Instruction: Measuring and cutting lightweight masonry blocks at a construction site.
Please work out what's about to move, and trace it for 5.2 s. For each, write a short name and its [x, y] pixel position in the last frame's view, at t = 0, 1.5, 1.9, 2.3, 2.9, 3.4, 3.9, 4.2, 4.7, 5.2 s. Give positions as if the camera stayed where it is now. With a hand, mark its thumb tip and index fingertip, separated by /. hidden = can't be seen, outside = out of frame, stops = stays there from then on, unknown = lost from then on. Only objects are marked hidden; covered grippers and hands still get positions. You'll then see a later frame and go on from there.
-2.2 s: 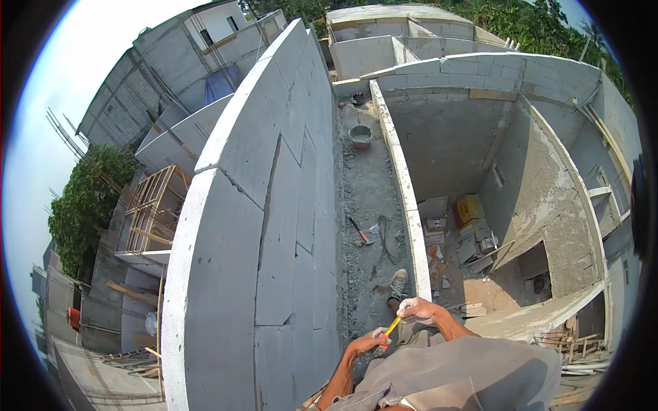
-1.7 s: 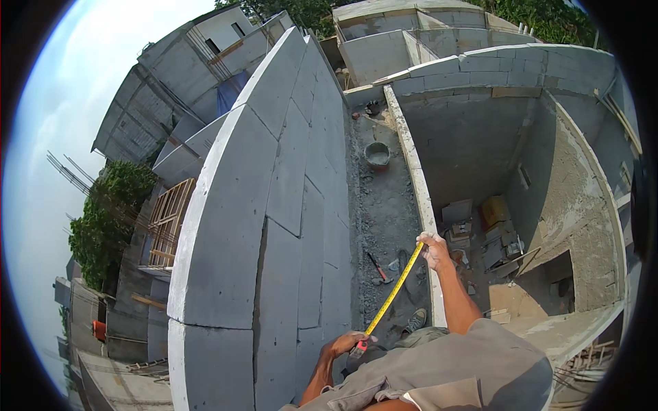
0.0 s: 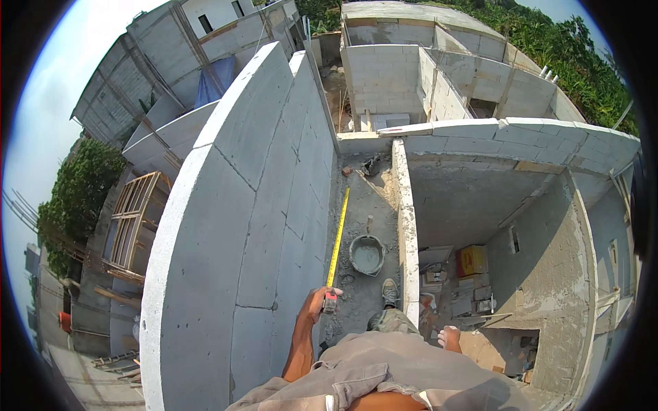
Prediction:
red and black tape measure: [330, 301] [309, 168] [306, 111] [303, 103] [303, 102] [303, 105] [310, 103] [326, 110] [346, 165] [383, 349]
left hand: [330, 286]/[341, 292] [303, 168]/[307, 180] [294, 121]/[291, 136] [287, 113]/[282, 126] [287, 112]/[287, 124] [288, 116]/[287, 128] [297, 110]/[299, 121] [317, 104]/[321, 113] [337, 168]/[334, 171] [386, 367]/[367, 361]
right hand: [446, 327]/[443, 328] [321, 88]/[321, 91] [302, 68]/[303, 71] [305, 68]/[305, 71] [303, 68]/[304, 71] [303, 68]/[303, 71] [302, 63]/[302, 66] [312, 56]/[311, 58] [323, 144]/[318, 145] [340, 325]/[335, 330]

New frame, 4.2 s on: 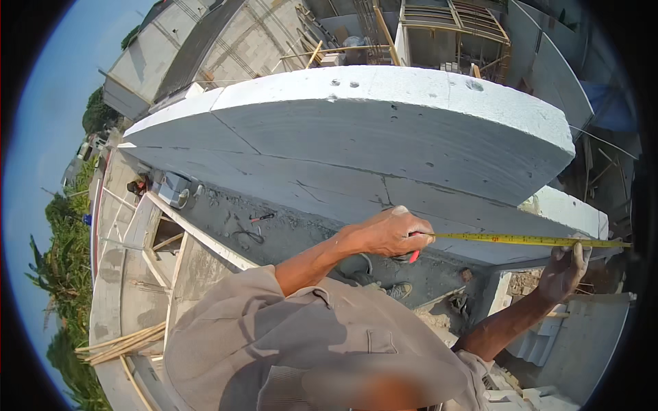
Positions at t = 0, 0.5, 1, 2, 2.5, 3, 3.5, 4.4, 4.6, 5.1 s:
red and black tape measure: [408, 254] [289, 253] [201, 238] [174, 234] [172, 230] [151, 221] [151, 207] [149, 205] stops
left hand: [430, 239]/[421, 244] [307, 244]/[316, 240] [191, 235]/[203, 227] [168, 234]/[171, 231] [168, 231]/[170, 229] [147, 221]/[150, 220] [149, 206]/[152, 205] stops
right hand: [577, 246]/[575, 242] [282, 228]/[287, 222] [218, 215]/[219, 212] [187, 192]/[189, 193] [172, 195]/[174, 195] [160, 183]/[164, 183] [155, 177]/[158, 177] [156, 181]/[158, 180] [156, 181]/[157, 180] [163, 179]/[165, 180]

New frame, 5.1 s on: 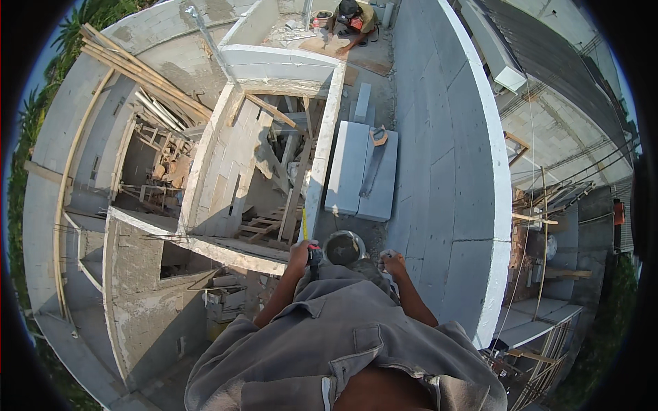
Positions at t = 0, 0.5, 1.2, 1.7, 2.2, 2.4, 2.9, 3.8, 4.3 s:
red and black tape measure: [315, 254] [307, 265] [303, 292] [305, 294] [304, 266] [316, 269] [312, 264] [327, 203] [329, 224]
left hand: [309, 241]/[316, 243] [302, 254]/[309, 255] [306, 282]/[303, 284] [311, 279]/[307, 281] [300, 253]/[308, 258] [307, 250]/[309, 256] [308, 245]/[304, 248] [321, 188]/[328, 194] [323, 210]/[328, 220]
right hand: [382, 254]/[380, 256] [378, 258]/[376, 260] [379, 254]/[378, 258] [367, 253]/[368, 255] [372, 258]/[375, 258] [377, 264]/[381, 263] [370, 255]/[370, 256] [371, 258]/[371, 261] [315, 254]/[320, 259]

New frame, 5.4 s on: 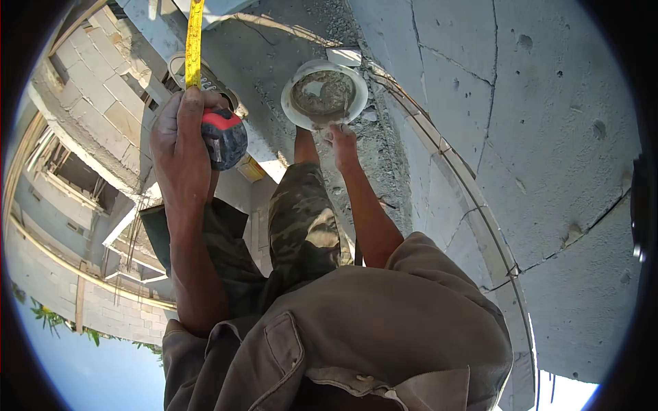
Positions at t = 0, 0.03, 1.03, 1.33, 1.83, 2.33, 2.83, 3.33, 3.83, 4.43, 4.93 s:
red and black tape measure: [222, 138] [225, 137] [239, 154] [293, 112] [211, 105] [136, 44] [183, 23] [202, 35] [210, 34] [190, 32] [195, 28]
white mortar bucket: [324, 96] [328, 99] [358, 158] [347, 159] stops
left hand: [193, 89]/[219, 102] [196, 87]/[222, 101] [205, 112]/[228, 126] [262, 60]/[287, 69] [207, 57]/[240, 56] [168, 13]/[190, 13] [197, 10]/[214, 10] [219, 28]/[233, 29] [223, 29]/[235, 30] stops
right hand: [328, 121]/[327, 126] [334, 126]/[332, 131] [359, 153]/[367, 152] [347, 109]/[345, 103] outside outside outside outside outside outside outside

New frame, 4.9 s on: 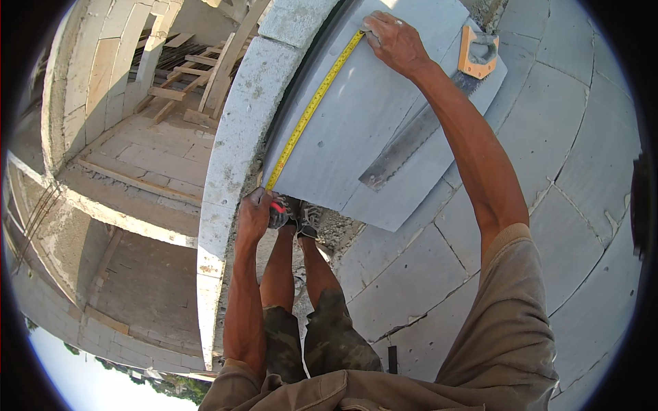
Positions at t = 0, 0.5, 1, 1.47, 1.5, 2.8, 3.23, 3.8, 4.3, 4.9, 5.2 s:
red and black tape measure: [276, 214] [349, 243] [369, 235] [442, 179] [442, 181] [435, 182] stops
lightweight masonry block: [344, 113] [344, 113] [344, 113] [344, 113] [344, 113] [355, 87] [367, 81] [355, 92] [287, 134] [294, 100] [280, 112]
left hand: [269, 192]/[274, 199] [346, 221]/[346, 226] [345, 185]/[336, 171] [265, 175]/[245, 191] [265, 175]/[251, 187] [258, 165]/[273, 161] [269, 180]/[267, 165] [237, 197]/[186, 203] [131, 268]/[129, 226] [148, 221]/[140, 193] [111, 231]/[95, 199]
right hand: [369, 31]/[367, 21] [445, 91]/[445, 85] [373, 200]/[366, 178] [434, 172]/[438, 170] [433, 174]/[438, 172] [332, 199]/[328, 196] [351, 218]/[333, 211] [417, 144]/[375, 128] [319, 213]/[279, 191] [350, 163]/[330, 156] [354, 116]/[334, 115]

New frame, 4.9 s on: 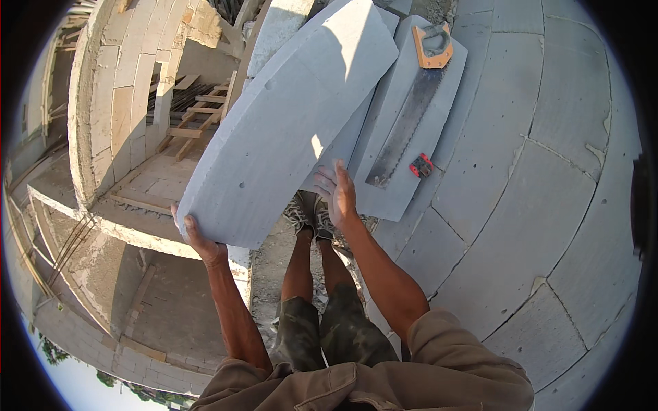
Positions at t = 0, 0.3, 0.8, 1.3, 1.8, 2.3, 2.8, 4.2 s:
lightweight masonry block: [288, 123] [273, 133] [264, 100] [251, 125] [269, 151] [273, 107] [261, 84] [247, 60]
hand saw with orange handle: [416, 101] [416, 101] [422, 102] [442, 90] [464, 126] [472, 170] [441, 185] [339, 152]
left hand: [186, 219]/[177, 207] [162, 214]/[143, 206] [129, 167]/[124, 160] [142, 181]/[147, 161] [171, 233]/[156, 221] [140, 173]/[157, 169] [124, 144]/[144, 136] [139, 139]/[150, 122]
right hand: [338, 164]/[327, 164] [331, 125]/[320, 128] [435, 55]/[455, 50] [459, 27]/[463, 20] [518, 69]/[514, 63] [568, 216]/[561, 198] [494, 270]/[493, 252] [374, 233]/[375, 217]

